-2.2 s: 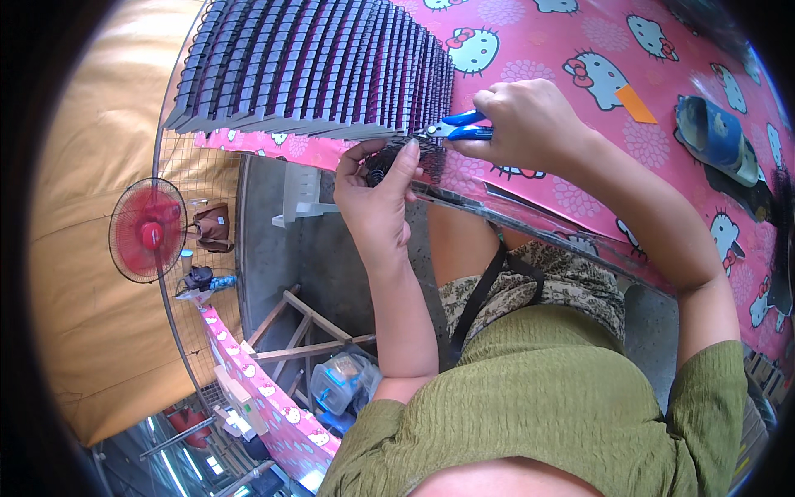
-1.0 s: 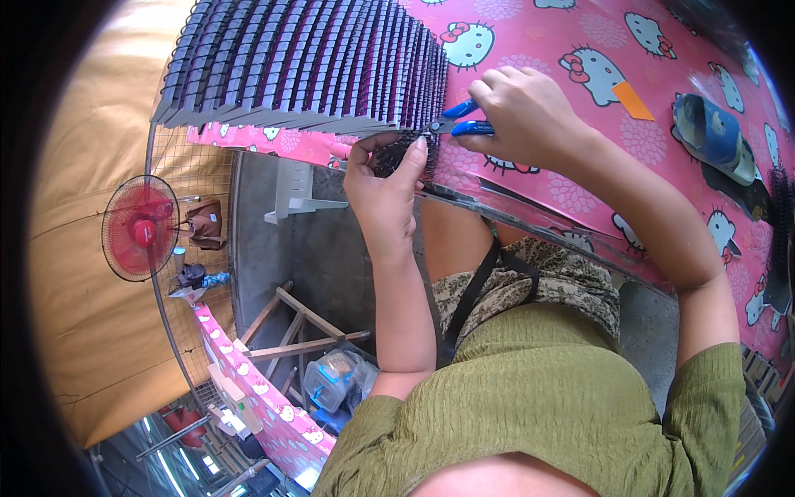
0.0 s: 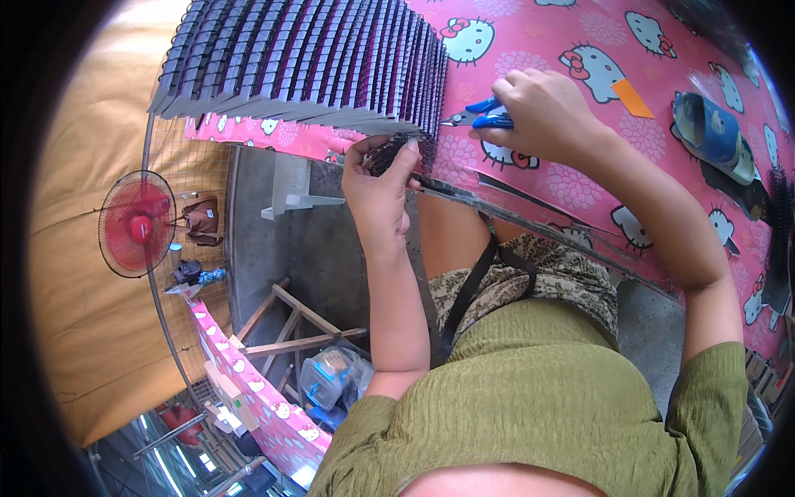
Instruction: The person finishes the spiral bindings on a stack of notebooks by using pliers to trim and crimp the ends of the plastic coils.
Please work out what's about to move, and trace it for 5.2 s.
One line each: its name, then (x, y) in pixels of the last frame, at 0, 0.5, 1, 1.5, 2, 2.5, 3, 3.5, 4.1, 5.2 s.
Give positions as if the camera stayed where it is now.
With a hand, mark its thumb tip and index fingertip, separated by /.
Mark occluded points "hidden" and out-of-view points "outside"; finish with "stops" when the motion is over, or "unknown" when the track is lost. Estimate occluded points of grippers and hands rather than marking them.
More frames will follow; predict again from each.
blue-handled cutting pliers: (476, 116) (463, 124) (465, 120) (463, 118) (474, 121) (464, 121) (467, 124) (474, 127) (497, 98) (532, 74)
bunch of black coil offcuts: (386, 154) (397, 153) (400, 153) (399, 151) (389, 154) (403, 153) (400, 154) (395, 159) (410, 170) hidden
left hand: (417, 139)/(387, 137) (424, 142)/(393, 136) (429, 141)/(396, 134) (428, 139)/(396, 134) (418, 142)/(388, 137) (436, 146)/(402, 136) (429, 143)/(399, 139) (424, 150)/(395, 145) (439, 162)/(413, 154) unknown
right hand: (476, 134)/(507, 104) (466, 137)/(499, 120) (470, 131)/(499, 109) (465, 127)/(490, 94) (478, 132)/(504, 109) (471, 138)/(496, 107) (477, 133)/(492, 97) (483, 141)/(507, 116) (497, 107)/(529, 112) (528, 43)/(511, 89)

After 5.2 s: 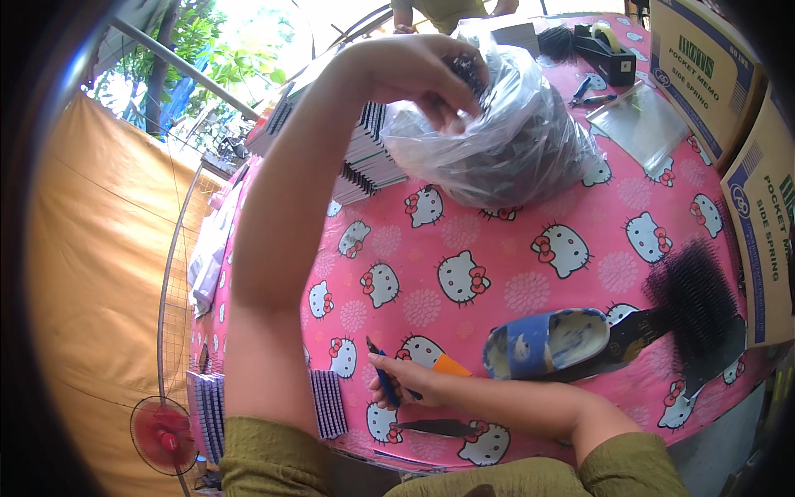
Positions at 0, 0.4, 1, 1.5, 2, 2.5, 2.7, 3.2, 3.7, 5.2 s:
blue-handled cutting pliers: (384, 373) (385, 371) (380, 377) (380, 376) (382, 373) (384, 371) (378, 378) (381, 374) (382, 374) (323, 433)
bunch of black coil offcuts: (467, 75) (424, 78) (394, 82) (424, 74) (462, 66) (462, 66) (462, 66) (462, 66) (462, 66) hidden
clear plastic bag of black scraps: (503, 130) (503, 130) (480, 124) (483, 122) (488, 125) (481, 122) (472, 123) (484, 120) (486, 125) (261, 356)
left hand: (475, 101)/(478, 84) outside (424, 82)/(423, 76) (433, 64)/(422, 61) (477, 43)/(447, 56) (357, 62)/(350, 60) (371, 43)/(368, 40) (428, 76)/(418, 79) (431, 88)/(454, 72) (213, 396)/(197, 351)
right hand: (371, 354)/(376, 387) (369, 353)/(373, 386) (366, 358)/(370, 390) (366, 358)/(370, 389) (368, 355)/(372, 387) (370, 352)/(373, 384) (367, 357)/(372, 388) (367, 357)/(371, 388) (369, 357)/(372, 387) (333, 446)/(321, 424)

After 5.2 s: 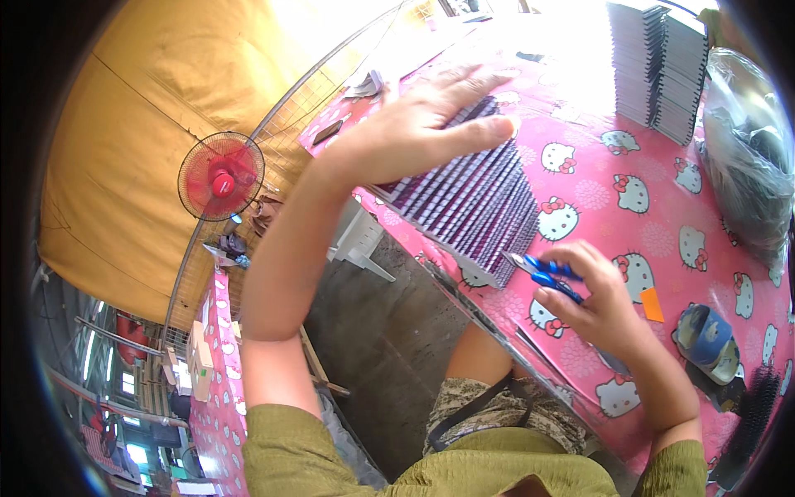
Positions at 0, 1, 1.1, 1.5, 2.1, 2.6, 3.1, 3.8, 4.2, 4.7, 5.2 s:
blue-handled cutting pliers: (542, 272) (475, 234) (462, 234) (467, 240) (467, 247) (475, 247) (473, 241) (473, 249) (482, 246) (545, 244) (550, 260)
left hand: (495, 123)/(492, 72) (482, 144)/(503, 113) (477, 140)/(500, 110) (472, 169)/(503, 121) (460, 172)/(502, 126) (456, 168)/(494, 135) (479, 181)/(478, 155) (492, 183)/(464, 157) (497, 180)/(471, 150) (334, 323)/(328, 291) (457, 386)/(454, 383)
right hand: (541, 294)/(548, 261) (475, 261)/(491, 204) (474, 254)/(487, 203) (460, 257)/(473, 227) (465, 256)/(475, 242) (479, 263)/(494, 224) (476, 252)/(487, 242) (474, 261)/(493, 260) (494, 269)/(505, 231) (546, 255)/(537, 246) (558, 261)/(547, 264)

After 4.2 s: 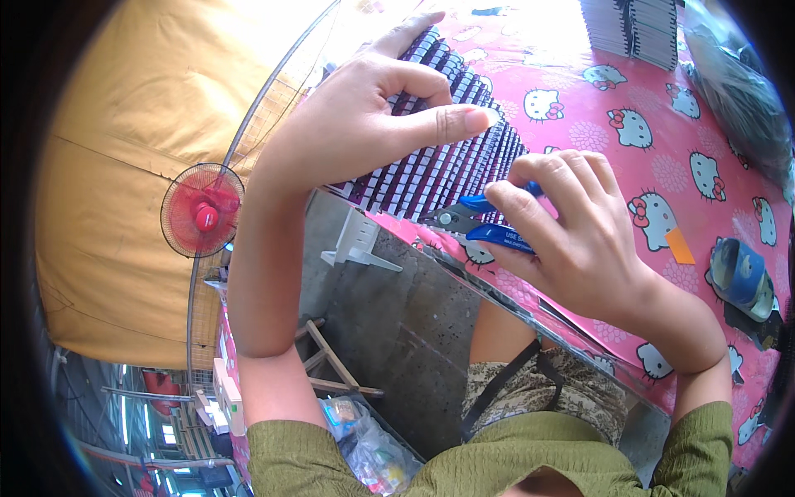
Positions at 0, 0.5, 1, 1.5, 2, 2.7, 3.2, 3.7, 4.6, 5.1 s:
blue-handled cutting pliers: (479, 221) (553, 202) (560, 218) (557, 236) (491, 221) (483, 225) (473, 238) (484, 239) (507, 242) (508, 234)
left hand: (480, 134)/(439, 108) (322, 357)/(303, 323) (486, 369)/(483, 367) (470, 369)/(460, 353) (394, 203)/(427, 184) (415, 211)/(455, 185) (414, 207)/(459, 190) (416, 205)/(458, 193) (417, 211)/(475, 190) (405, 206)/(461, 190)
right hand: (500, 245)/(504, 197) (557, 214)/(543, 205) (569, 218)/(557, 222) (556, 249)/(551, 232) (504, 248)/(509, 193) (488, 254)/(497, 207) (477, 239)/(495, 241) (486, 243)/(509, 240) (503, 265)/(511, 221) (510, 256)/(524, 221)

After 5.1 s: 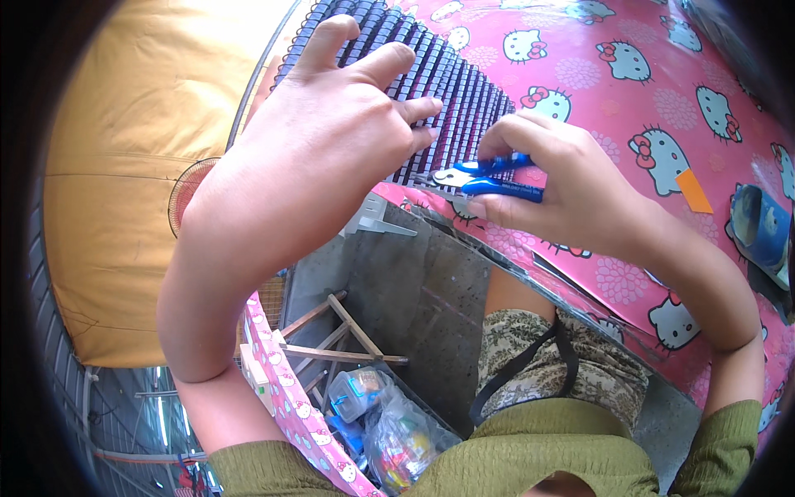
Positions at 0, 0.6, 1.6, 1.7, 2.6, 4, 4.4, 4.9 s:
blue-handled cutting pliers: (477, 179) (478, 183) (481, 177) (484, 171) (482, 179) (492, 187) (503, 188) (519, 189)
left hand: (356, 161)/(416, 136) (382, 144)/(423, 135) (394, 151)/(432, 137) (400, 152)/(441, 138) (407, 157)/(428, 144) (419, 163)/(458, 144) (421, 162)/(460, 143) (434, 170)/(473, 148)
right hand: (481, 203)/(496, 162) (487, 206)/(494, 156) (492, 193)/(507, 153) (493, 190)/(517, 160) (498, 196)/(501, 151) (502, 193)/(529, 180) (514, 202)/(522, 158) (525, 209)/(527, 165)

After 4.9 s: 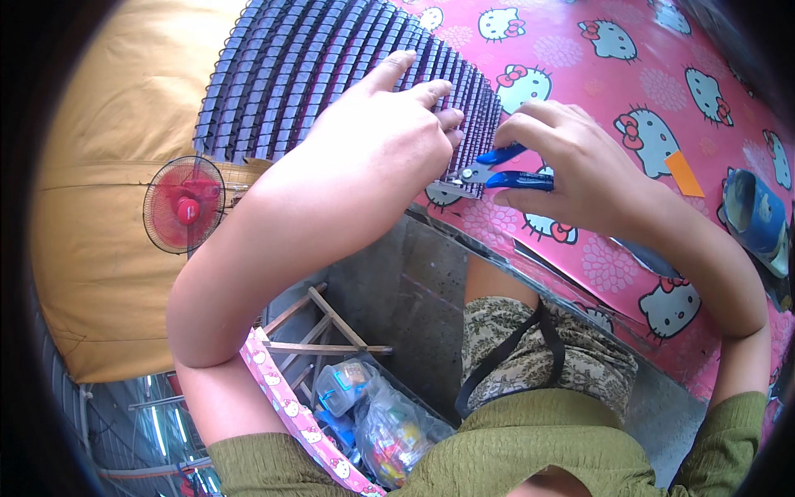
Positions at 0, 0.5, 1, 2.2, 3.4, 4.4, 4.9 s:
blue-handled cutting pliers: (497, 171) (495, 186) (493, 188) (509, 176) (510, 182) (510, 184) (498, 184)
left hand: (403, 155)/(446, 130) (410, 148)/(458, 132) (410, 151)/(453, 131) (420, 158)/(472, 133) (429, 165)/(467, 148) (434, 172)/(466, 157) (440, 175)/(476, 156)
right hand: (505, 193)/(506, 146) (483, 186)/(519, 180) (487, 184)/(524, 180) (507, 195)/(525, 172) (514, 195)/(523, 168) (525, 197)/(520, 152) (511, 189)/(537, 175)

